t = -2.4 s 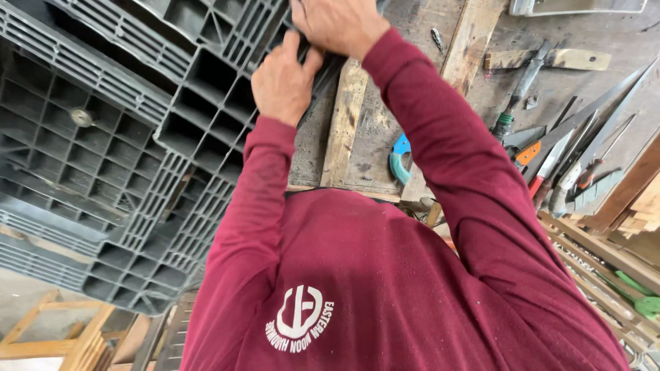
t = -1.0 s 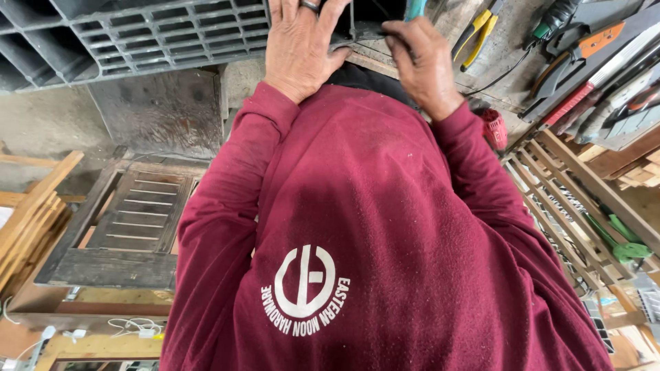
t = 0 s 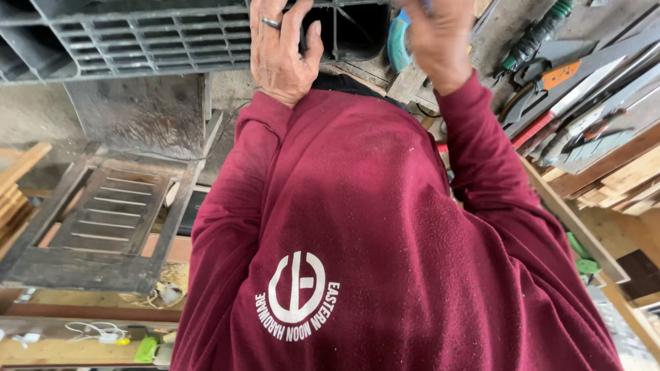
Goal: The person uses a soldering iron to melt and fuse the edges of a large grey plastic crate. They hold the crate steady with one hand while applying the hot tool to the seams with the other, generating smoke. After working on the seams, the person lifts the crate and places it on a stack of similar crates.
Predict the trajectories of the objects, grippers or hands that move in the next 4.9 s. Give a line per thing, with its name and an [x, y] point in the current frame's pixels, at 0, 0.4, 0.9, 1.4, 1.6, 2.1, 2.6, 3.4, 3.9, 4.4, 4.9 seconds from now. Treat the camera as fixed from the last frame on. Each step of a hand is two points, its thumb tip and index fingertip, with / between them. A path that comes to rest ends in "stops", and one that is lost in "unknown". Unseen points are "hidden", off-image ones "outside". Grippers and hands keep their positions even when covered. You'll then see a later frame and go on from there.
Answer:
large grey plastic pallet crate: [175, 33] [174, 48] [162, 47] [140, 20] [124, 10] outside outside outside stops
dark wooden slat-back chair: [124, 175] [124, 175] [124, 175] [124, 175] [124, 175] [124, 175] [124, 175] [124, 175] [124, 175] [124, 175] [152, 179]
left hand: [316, 27]/[308, 4] [349, 44]/[346, 27] [348, 38]/[339, 32] unknown
right hand: outside/[411, 3] [392, 83]/[388, 65] [381, 35]/[384, 30] [377, 32]/[381, 26] [359, 39]/[362, 16] outside outside outside [135, 224]/[112, 224] [130, 255]/[138, 246] [142, 277]/[140, 264]

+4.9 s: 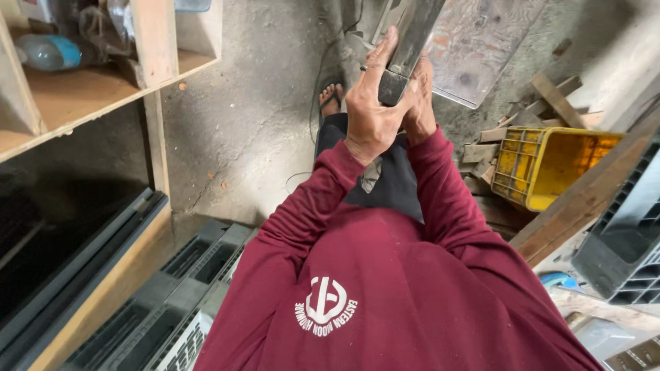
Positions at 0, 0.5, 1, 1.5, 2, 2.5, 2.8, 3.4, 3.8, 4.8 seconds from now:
large grey plastic pallet crate: [629, 232] [629, 232] [629, 232] [629, 232] [629, 232] [629, 232] [629, 232] [629, 232] outside outside
dark wooden slat-back chair: [443, 41] [297, 64] [227, 81] [242, 110] [230, 87] [230, 87] [230, 87] [230, 87] hidden hidden
left hand: [413, 82]/[387, 33] [235, 142]/[188, 119] [164, 190]/[120, 175] [224, 238]/[199, 242] [420, 171]/[424, 149] outside outside outside outside outside
right hand: [392, 63]/[390, 40] [239, 100]/[245, 121] [169, 165]/[172, 166] [256, 196]/[250, 177] [467, 148]/[464, 130] outside outside outside outside outside

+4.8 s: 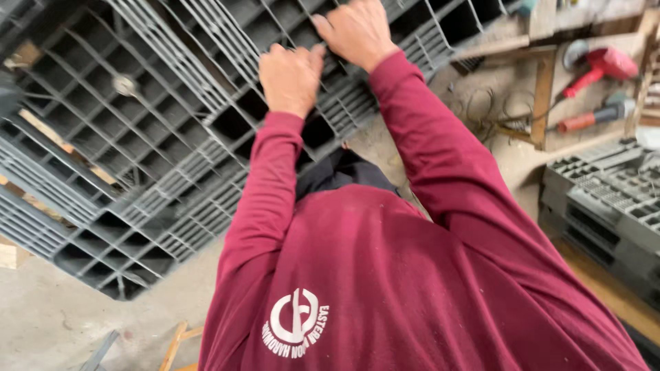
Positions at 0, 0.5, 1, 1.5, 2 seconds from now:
large grey plastic pallet crate: [175, 93] [206, 138] [230, 174] [253, 176] [201, 210]
left hand: [324, 52]/[305, 68] [294, 145]/[278, 155] [284, 141]/[275, 152] [287, 146]/[280, 148] [217, 279]/[219, 277]
right hand: [314, 23]/[340, 36] [295, 139]/[316, 140] [294, 149]/[315, 150] [295, 139]/[312, 140] [236, 275]/[232, 273]

